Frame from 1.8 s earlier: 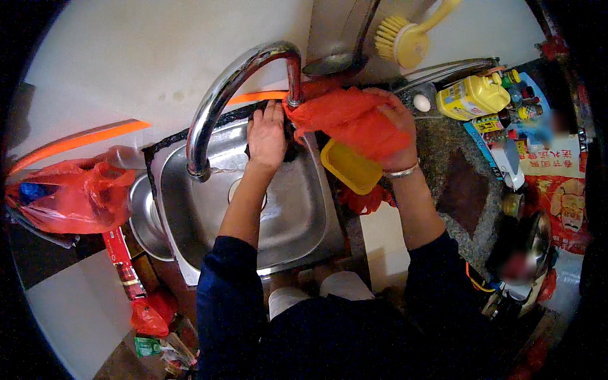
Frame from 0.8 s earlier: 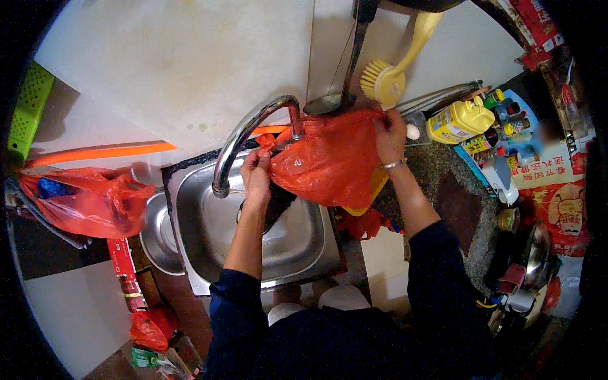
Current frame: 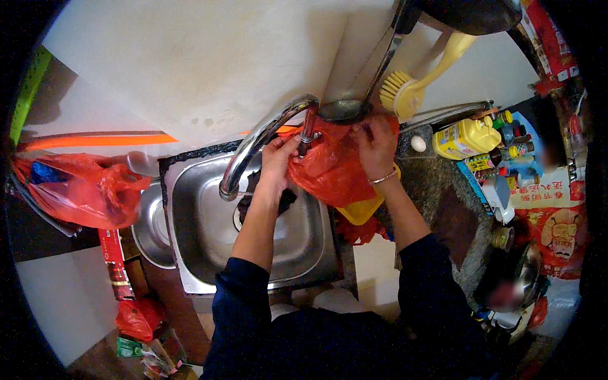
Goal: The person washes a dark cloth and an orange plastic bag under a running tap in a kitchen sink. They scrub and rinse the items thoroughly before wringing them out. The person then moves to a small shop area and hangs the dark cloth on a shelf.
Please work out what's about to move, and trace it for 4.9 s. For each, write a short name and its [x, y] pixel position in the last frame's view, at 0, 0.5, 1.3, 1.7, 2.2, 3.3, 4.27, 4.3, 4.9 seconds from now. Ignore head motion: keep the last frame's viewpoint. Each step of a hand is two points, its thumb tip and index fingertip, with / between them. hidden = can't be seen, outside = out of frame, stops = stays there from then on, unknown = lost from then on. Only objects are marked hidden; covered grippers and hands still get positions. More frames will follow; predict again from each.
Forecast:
dark brown cloth: [266, 199] [266, 199] [266, 199] [266, 199] [266, 199] [266, 199] [234, 226] stops
left hand: [297, 138]/[298, 140] [291, 157]/[297, 157] [298, 164]/[296, 165] [278, 170]/[279, 164] [277, 159]/[278, 154] [269, 173]/[269, 169] [227, 208]/[243, 206] [230, 208]/[245, 205] [228, 201]/[240, 196]
right hand: [359, 127]/[363, 123] [341, 146]/[343, 135] [324, 179]/[321, 172] [317, 193]/[306, 174] [384, 148]/[387, 141] [351, 195]/[354, 187] [232, 238]/[237, 216] [233, 228]/[239, 210] [233, 217]/[240, 206]

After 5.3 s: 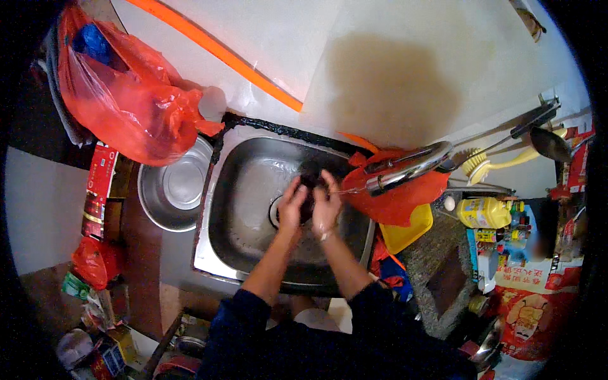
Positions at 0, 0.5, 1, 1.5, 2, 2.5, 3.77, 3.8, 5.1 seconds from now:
dark brown cloth: [309, 190] [311, 200] [308, 201] [311, 200] [308, 198] [302, 197] [304, 201] [306, 201] [305, 226]
left hand: [302, 189]/[301, 179] [302, 191]/[307, 185] [302, 193]/[307, 188] [304, 193]/[311, 192] [302, 191]/[307, 189] [302, 190]/[311, 194] [302, 198]/[308, 193] [302, 198]/[308, 193] [353, 204]/[355, 179]
right hand: [317, 186]/[321, 175] [317, 185]/[322, 178] [311, 181]/[316, 179] [311, 173]/[316, 171] [307, 172]/[312, 172] [307, 178]/[312, 174] [300, 200]/[311, 188] [303, 196]/[312, 188] [387, 186]/[385, 180]

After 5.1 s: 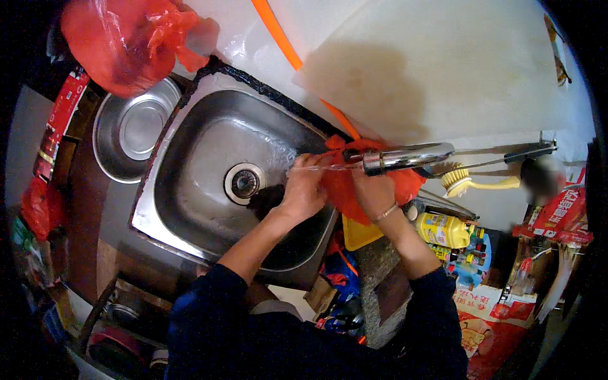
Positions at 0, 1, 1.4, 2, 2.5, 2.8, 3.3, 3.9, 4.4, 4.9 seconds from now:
dark brown cloth: [267, 199] [267, 199] [267, 199] [267, 199] [267, 199] [267, 199] [267, 199] [267, 199] [276, 209] [274, 203]
orange-red plastic bag: [359, 182] [367, 185] [373, 185] [374, 186] [369, 186] [369, 186] [366, 185] [368, 182] [380, 187] [372, 184]
left hand: [320, 189]/[330, 162] [347, 207]/[362, 185] [348, 190]/[348, 181] [353, 196]/[357, 184] [357, 187]/[358, 177] [357, 188]/[357, 181] [347, 188]/[349, 180] [300, 190]/[306, 177] [288, 193]/[292, 184] [274, 199]/[276, 187]
right hand: [359, 178]/[359, 172] [375, 191]/[368, 178] [388, 197]/[382, 185] [389, 194]/[384, 184] [387, 190]/[380, 178] [387, 190]/[379, 179] [381, 195]/[371, 181] [338, 225]/[325, 210] [325, 182]/[333, 168] [286, 208]/[288, 185]

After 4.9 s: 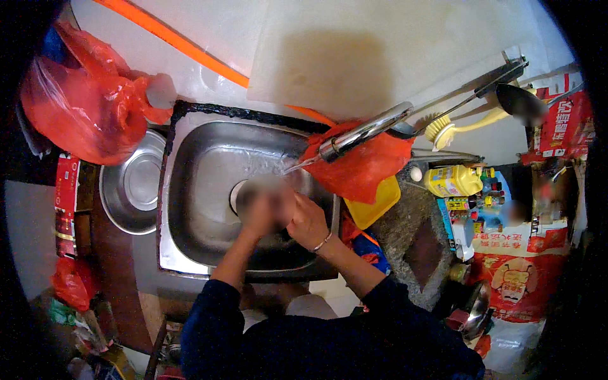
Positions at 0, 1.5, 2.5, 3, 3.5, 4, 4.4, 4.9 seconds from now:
dark brown cloth: [275, 209] [258, 188] [256, 190] [247, 189] [256, 173] [253, 188] [252, 196] [250, 171]
left hand: [280, 204]/[278, 193] [245, 180]/[254, 180] [238, 167]/[252, 175] [232, 159]/[252, 167] [242, 174]/[259, 173] [247, 168]/[258, 168] [255, 170]/[264, 169] [241, 159]/[256, 159]
right hand: [288, 209]/[282, 189] [246, 191]/[256, 179] [239, 190]/[249, 177] [248, 182]/[254, 164] [260, 160]/[266, 157] [257, 150]/[262, 149] [252, 153]/[251, 154] [250, 148]/[261, 146]

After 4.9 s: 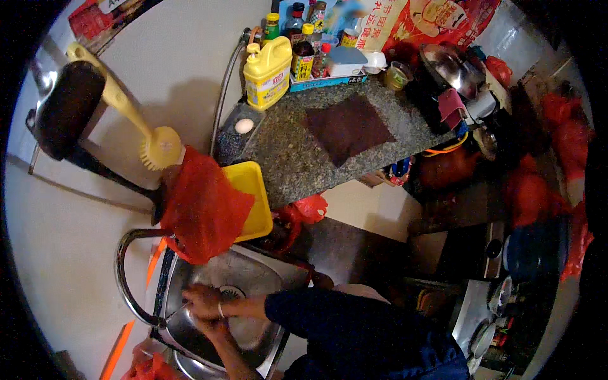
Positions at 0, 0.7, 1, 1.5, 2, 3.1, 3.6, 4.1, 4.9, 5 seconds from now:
dark brown cloth: [199, 312] [206, 296] [195, 308] [198, 305] [213, 308] [209, 311] [216, 316] [219, 309] [215, 312] [214, 313]
left hand: [192, 311]/[195, 297] [198, 305]/[200, 292] [191, 313]/[192, 301] [189, 294]/[195, 286] [194, 298]/[198, 290] [201, 300]/[207, 297] [195, 320]/[198, 310] [235, 322]/[220, 311] [248, 350]/[236, 344] [249, 354]/[239, 349]
right hand: [184, 304]/[183, 293] [189, 279]/[188, 272] [195, 316]/[191, 304] [196, 309]/[189, 300] [189, 298]/[188, 295] [172, 292]/[163, 287] [205, 295]/[216, 294] [190, 302]/[191, 296] [206, 304]/[188, 301] [198, 298]/[179, 300]

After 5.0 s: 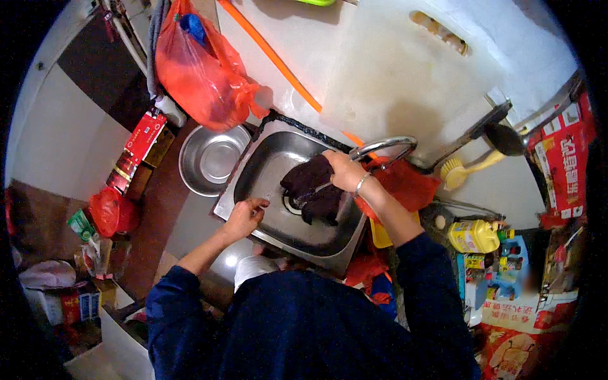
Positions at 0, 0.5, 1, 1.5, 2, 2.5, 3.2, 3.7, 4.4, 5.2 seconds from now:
dark brown cloth: [313, 188] [322, 184] [328, 184] [326, 183] [331, 190] [331, 199] [329, 195] [322, 189] [325, 192] [316, 195]
left hand: [262, 210]/[268, 201] [283, 214]/[286, 208] [314, 180]/[340, 190] [323, 165]/[335, 172] [321, 174]/[336, 182] [320, 183]/[335, 186] [332, 201]/[326, 188] [324, 182]/[332, 192] [321, 179]/[329, 186] [321, 176]/[327, 179]
right hand: [331, 177]/[328, 157] [337, 164]/[330, 151] [340, 175]/[340, 167] [343, 211]/[333, 190] [350, 168]/[352, 156] [347, 168]/[328, 166] [320, 179]/[324, 179] [336, 164]/[327, 159] [324, 176]/[329, 174] [315, 189]/[318, 181]

